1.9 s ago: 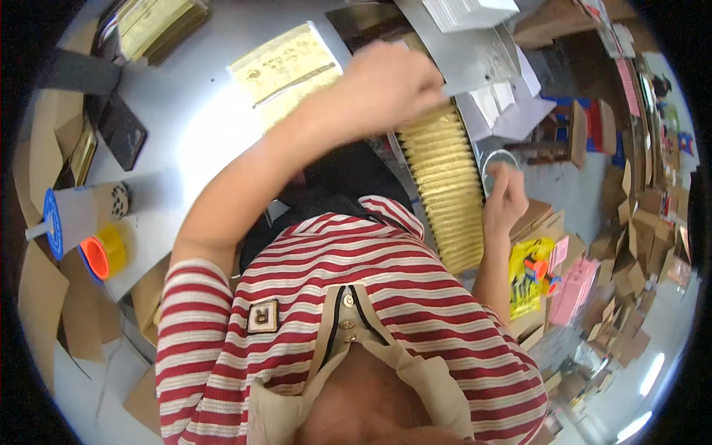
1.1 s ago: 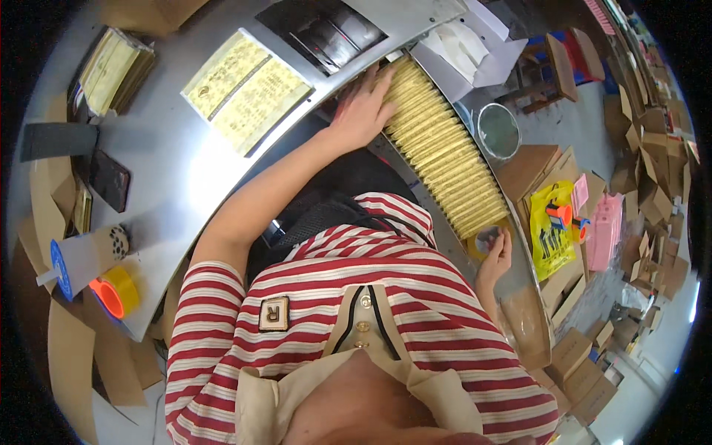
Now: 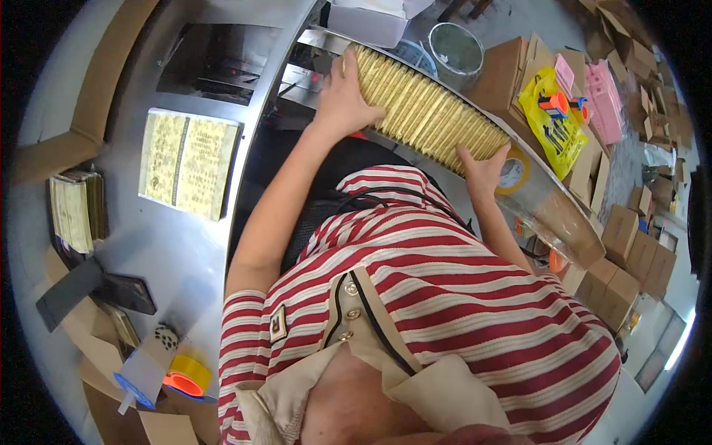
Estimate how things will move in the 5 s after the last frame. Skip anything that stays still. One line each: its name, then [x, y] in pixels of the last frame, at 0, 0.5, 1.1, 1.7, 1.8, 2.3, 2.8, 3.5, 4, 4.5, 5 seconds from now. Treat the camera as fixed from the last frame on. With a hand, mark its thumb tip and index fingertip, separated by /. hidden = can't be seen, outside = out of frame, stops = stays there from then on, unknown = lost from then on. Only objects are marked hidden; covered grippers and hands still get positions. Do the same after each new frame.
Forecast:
long row of gold packets: [425, 113] [423, 112] [431, 115] [222, 197] [197, 287] [304, 415] [317, 410] [318, 399] stops
left hand: [382, 113]/[349, 49] [383, 115]/[349, 51] [383, 116]/[349, 54] [253, 247]/[138, 280] [241, 315]/[176, 379] [329, 397]/[356, 416] [335, 399]/[361, 416] [337, 390]/[353, 404] [337, 384]/[348, 395] [334, 394]/[340, 403] [252, 375]/[244, 365]
right hand: [460, 147]/[509, 144] [458, 149]/[507, 142] [456, 154]/[500, 145] [380, 107]/[411, 25] [289, 143]/[258, 46] [276, 390]/[243, 408] [293, 398]/[273, 413] [292, 388]/[280, 399] [288, 378]/[280, 389] [298, 381]/[287, 390] [253, 297]/[283, 290]

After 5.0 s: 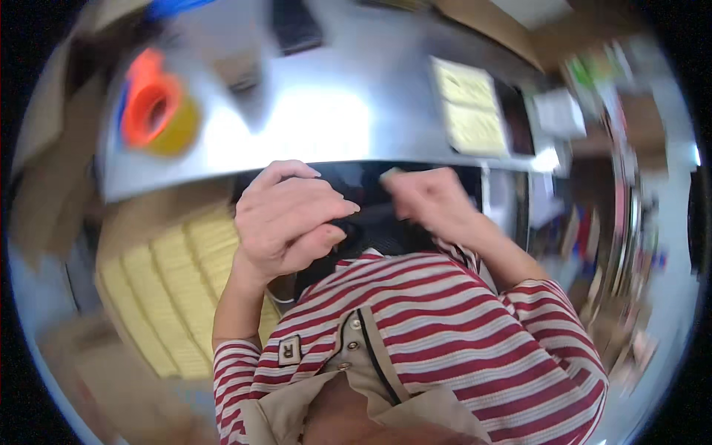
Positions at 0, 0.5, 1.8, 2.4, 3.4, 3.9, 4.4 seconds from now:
roll of yellowish clear tape: hidden [472, 331] [502, 226] stops
large stack of white sheets: [560, 113] [560, 113] [566, 127] [573, 123] stops
small bundle of white sheets: hidden hidden hidden hidden [574, 109] [478, 118] [470, 121]
left hand: [345, 227]/[342, 208] [444, 136]/[460, 109] [554, 85]/[547, 105] [537, 90]/[528, 82] [458, 100]/[458, 78] [446, 103]/[451, 95] [452, 102]/[454, 93]
right hand: [394, 194]/[399, 224] [469, 353]/[472, 359] [582, 135]/[570, 119] [551, 113]/[567, 107] [564, 113]/[567, 107] [477, 135]/[476, 116] [467, 148]/[462, 117]

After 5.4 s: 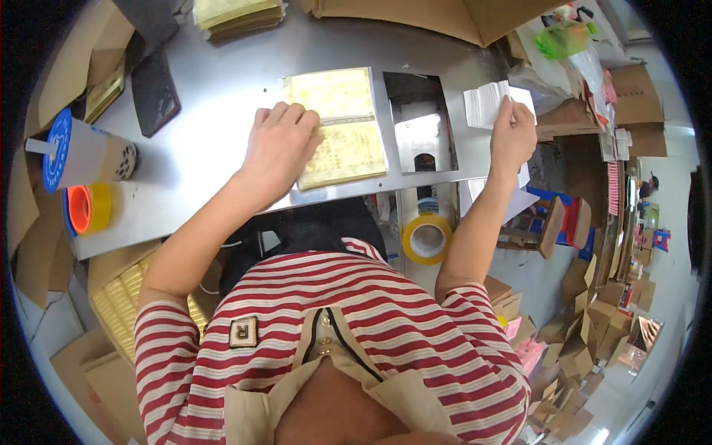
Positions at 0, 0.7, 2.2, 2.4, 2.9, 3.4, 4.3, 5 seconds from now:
small bundle of white sheets: [512, 98] [334, 78] hidden hidden hidden hidden hidden hidden
small bundle of white sheets: hidden hidden [380, 106] [333, 154] [309, 111] hidden hidden hidden
gold foil pouch: hidden hidden [335, 128] [338, 118] [327, 111] [329, 123] hidden hidden
small bundle of white sheets: hidden hidden hidden hidden hidden [500, 97] [341, 100] hidden
gold foil pouch: hidden hidden hidden hidden hidden hidden [343, 129] [386, 119]
left hand: [316, 137]/[313, 128] [326, 124]/[315, 118] [311, 125]/[315, 116] [310, 115]/[317, 102] [301, 171]/[301, 136] [311, 138]/[308, 128] [321, 129]/[312, 125] [379, 129]/[373, 118]
right hand: [504, 97]/[511, 103] [371, 93]/[358, 87] [378, 122]/[381, 104] [344, 162]/[323, 157] [312, 128]/[317, 107] [481, 90]/[506, 93] [370, 95]/[358, 91] [497, 102]/[502, 102]

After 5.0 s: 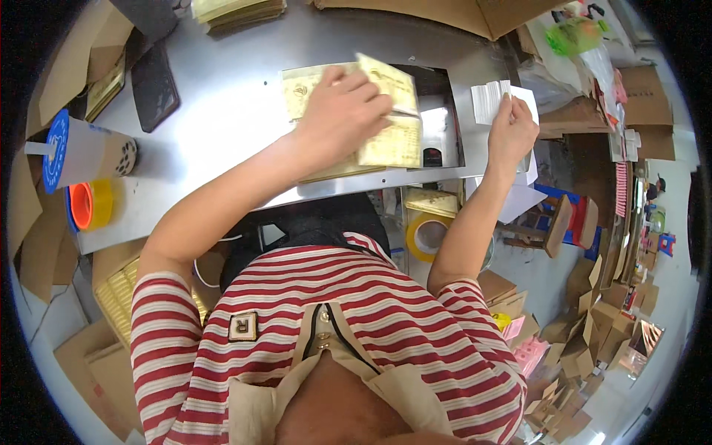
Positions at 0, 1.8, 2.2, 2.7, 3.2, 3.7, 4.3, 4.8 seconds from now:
small bundle of white sheets: hidden hidden [517, 97] [341, 89] [330, 118] hidden hidden hidden
gold foil pouch: hidden [329, 111] [332, 112] [345, 117] [346, 123] [394, 111] hidden hidden
small bundle of white sheets: hidden hidden hidden hidden hidden [515, 101] [378, 88] [347, 119]
gold foil pouch: hidden hidden hidden hidden hidden [310, 97] [333, 116] [326, 103]
left hand: [383, 122]/[377, 111] [308, 131]/[305, 117] [309, 123]/[303, 117] [322, 118]/[313, 112] [334, 129]/[322, 101] [391, 113]/[388, 105] [313, 111]/[318, 100] [302, 140]/[312, 107]
right hand: [506, 97]/[511, 97] [486, 80]/[502, 86] [505, 99]/[509, 100] [376, 86]/[358, 79] [354, 98]/[353, 88] [498, 95]/[505, 96] [393, 108]/[399, 90] [331, 140]/[320, 103]

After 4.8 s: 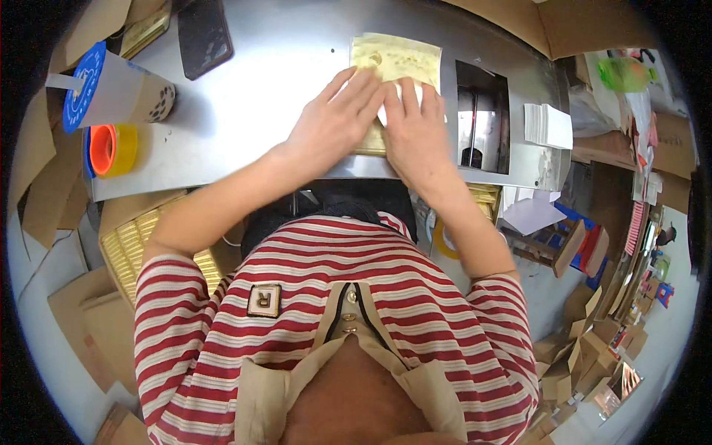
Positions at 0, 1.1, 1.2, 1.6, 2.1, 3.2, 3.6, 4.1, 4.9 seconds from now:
small bundle of white sheets: hidden [558, 122] [559, 120] [408, 73] hidden hidden hidden hidden hidden
gold foil pouch: hidden [394, 94] [394, 94] [405, 102] [406, 105] hidden hidden hidden hidden
small bundle of white sheets: hidden hidden hidden hidden hidden [410, 100] [407, 101] [447, 99] [448, 133]
gold foil pouch: hidden hidden hidden hidden hidden [394, 95] [404, 90] [397, 78] [397, 78]
left hand: [362, 116]/[379, 85] [371, 97]/[366, 89] [373, 95]/[366, 91] [387, 100]/[380, 90] [388, 112]/[382, 97] [374, 86]/[385, 72] [389, 62]/[394, 55] [413, 101]/[423, 81] [416, 130]/[427, 118]
right hand: [388, 122]/[387, 84] [551, 123]/[552, 125] [550, 117]/[550, 117] [441, 79]/[428, 74] [501, 90]/[507, 84] [403, 129]/[391, 110] [402, 120]/[400, 97] [446, 107]/[446, 89] [563, 125]/[565, 123]

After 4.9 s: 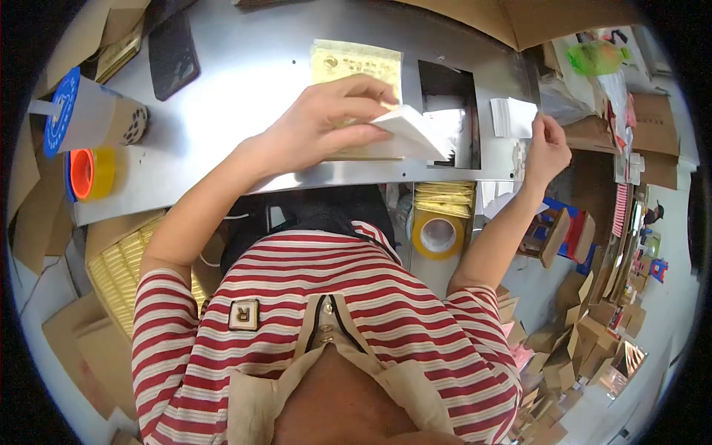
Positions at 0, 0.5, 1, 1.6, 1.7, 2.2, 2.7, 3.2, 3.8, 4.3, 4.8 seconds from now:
small bundle of white sheets: [409, 131] [408, 139] [401, 137] [278, 127] [262, 128] [251, 127] [297, 107] [372, 104] [364, 109] [354, 86] hidden
gold foil pouch: [356, 76] [356, 76] [356, 76] [356, 76] [356, 76] [356, 76] [356, 76] [355, 95] [367, 88] [371, 88] [368, 94]
left hand: [377, 132]/[387, 119] [373, 141]/[381, 127] [381, 140]/[388, 118] [261, 141]/[257, 77] [252, 142]/[238, 78] [240, 146]/[208, 81] [234, 145]/[215, 98] [331, 91]/[342, 80] [345, 84]/[356, 67] [339, 154]/[341, 125] [345, 111]/[342, 101]
right hand: [534, 113]/[536, 111] [517, 115]/[520, 112] [433, 121]/[423, 109] [294, 144]/[295, 109] [276, 141]/[279, 96] [266, 144]/[275, 89] [318, 121]/[318, 103] [381, 131]/[366, 114] [374, 129]/[351, 95] [354, 100]/[356, 78] [506, 114]/[517, 117]

